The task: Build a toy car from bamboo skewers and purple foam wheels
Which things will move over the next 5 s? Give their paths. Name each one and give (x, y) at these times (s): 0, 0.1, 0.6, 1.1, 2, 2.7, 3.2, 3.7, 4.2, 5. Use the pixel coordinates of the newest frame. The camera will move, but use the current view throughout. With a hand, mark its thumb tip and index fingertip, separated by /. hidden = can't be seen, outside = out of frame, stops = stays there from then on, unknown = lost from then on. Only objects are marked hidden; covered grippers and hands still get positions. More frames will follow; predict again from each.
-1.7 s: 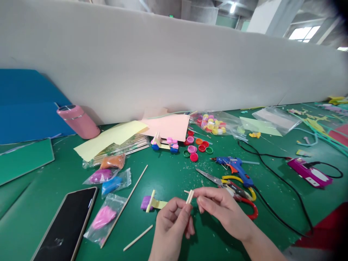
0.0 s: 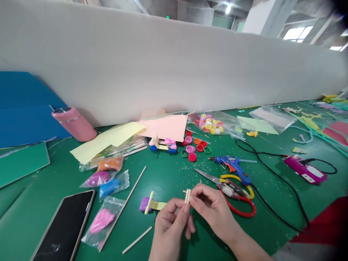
bundle of bamboo skewer pieces: (188, 196) (187, 196) (185, 194) (178, 190) stops
blue hot glue gun: (232, 165) (232, 165) (232, 165) (232, 165) (242, 153) (224, 186) stops
left hand: (192, 204)/(191, 211) (192, 204)/(191, 210) (188, 201)/(190, 210) (180, 198)/(184, 203) (180, 198)/(184, 205) (177, 197)/(181, 206) (178, 197)/(182, 207) stops
right hand: (190, 198)/(192, 206) (190, 198)/(191, 204) (216, 180)/(217, 198) (209, 183)/(205, 178) (243, 169)/(241, 168) (231, 203)/(222, 199) (232, 204)/(223, 200) (229, 200)/(221, 196) (230, 200)/(221, 198) (230, 202)/(223, 198)

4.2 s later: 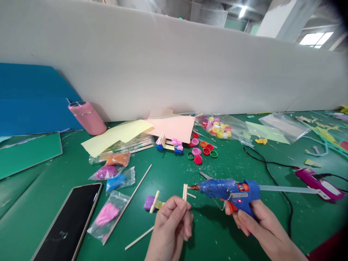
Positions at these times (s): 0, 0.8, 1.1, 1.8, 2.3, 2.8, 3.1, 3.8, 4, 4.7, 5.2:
blue hot glue gun: (234, 193) (234, 193) (234, 193) (234, 194) (234, 196) (235, 198) (234, 199) (234, 202) (234, 202) (234, 203) (232, 192)
right hand: (239, 209)/(229, 205) (239, 210)/(230, 205) (239, 210)/(230, 204) (239, 211)/(230, 209) (239, 214)/(230, 210) (240, 216)/(230, 212) (239, 217)/(229, 215) (239, 219)/(228, 217) (240, 220)/(229, 216) (239, 219)/(228, 212) (237, 208)/(230, 207)

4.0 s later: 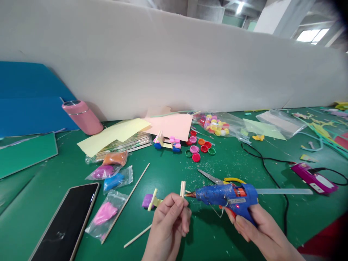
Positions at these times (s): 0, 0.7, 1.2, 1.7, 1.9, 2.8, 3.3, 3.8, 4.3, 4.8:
blue hot glue gun: (231, 197) (230, 199) (228, 188) (240, 162) (238, 164) stops
short bamboo skewer piece: (190, 192) (190, 192) (190, 192) (190, 192) (190, 192) (190, 195) (246, 142) (293, 123) (190, 192) (188, 189)
right hand: (236, 215)/(226, 212) (236, 214)/(225, 208) (234, 203)/(227, 203) (238, 169)/(238, 171) (239, 169)/(242, 167) (184, 193)/(183, 187) (239, 146)/(236, 141) (276, 123)/(280, 117) (190, 192)/(188, 180) (187, 190)/(186, 178)

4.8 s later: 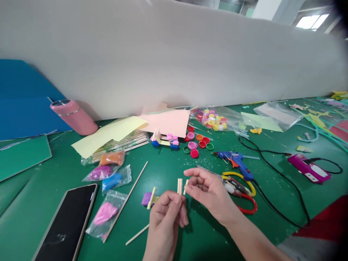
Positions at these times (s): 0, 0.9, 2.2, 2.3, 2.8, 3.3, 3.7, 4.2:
right hand: (185, 188)/(184, 176) (184, 188)/(183, 177) (184, 187)/(184, 176) (185, 189)/(185, 177) (187, 198)/(183, 179) (188, 196)/(183, 180) stops

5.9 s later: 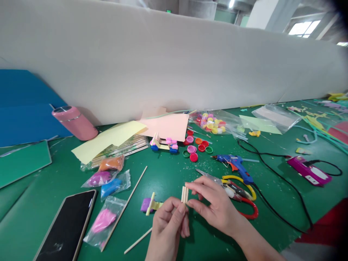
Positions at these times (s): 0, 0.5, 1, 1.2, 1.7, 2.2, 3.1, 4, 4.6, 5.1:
bundle of bamboo skewer pieces: (184, 194) (183, 194) (184, 194) (185, 195) (185, 195) (185, 195) (186, 195) (200, 211) (201, 204) (200, 207)
short bamboo skewer piece: (187, 195) (186, 194) (187, 194) (188, 196) (188, 195) (187, 195) (189, 195) (202, 213) (203, 206) (201, 209)
left hand: (185, 204)/(187, 214) (184, 203)/(185, 215) (186, 203)/(187, 213) (187, 204)/(187, 215) (186, 203)/(187, 215) (186, 203)/(186, 215) (187, 203)/(189, 216) (194, 210)/(194, 224) (190, 205)/(192, 214) (192, 205)/(192, 215)

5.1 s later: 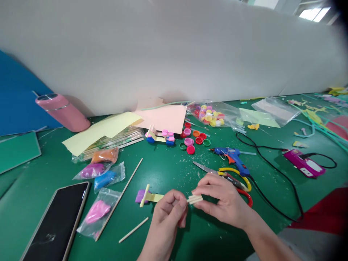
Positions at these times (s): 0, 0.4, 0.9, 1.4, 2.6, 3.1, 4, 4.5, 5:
bundle of bamboo skewer pieces: (195, 199) (192, 197) (192, 196) (192, 196) (190, 193) (191, 194) (213, 226) (142, 213) (127, 197)
short bamboo skewer piece: (196, 201) (194, 199) (194, 198) (194, 197) (192, 195) (192, 195) (215, 229) (145, 213) (131, 197)
left hand: (186, 197)/(186, 207) (184, 196)/(184, 207) (187, 198)/(186, 208) (188, 198)/(187, 211) (187, 198)/(185, 211) (187, 197)/(185, 212) (207, 226)/(204, 242) (137, 223)/(140, 235) (126, 211)/(126, 210)
right hand: (196, 204)/(190, 198) (199, 202)/(194, 191) (199, 193)/(200, 200) (198, 190)/(200, 198) (196, 186)/(196, 195) (196, 185)/(197, 197) (236, 175)/(236, 171) (237, 167)/(240, 156) (235, 164)/(237, 161)

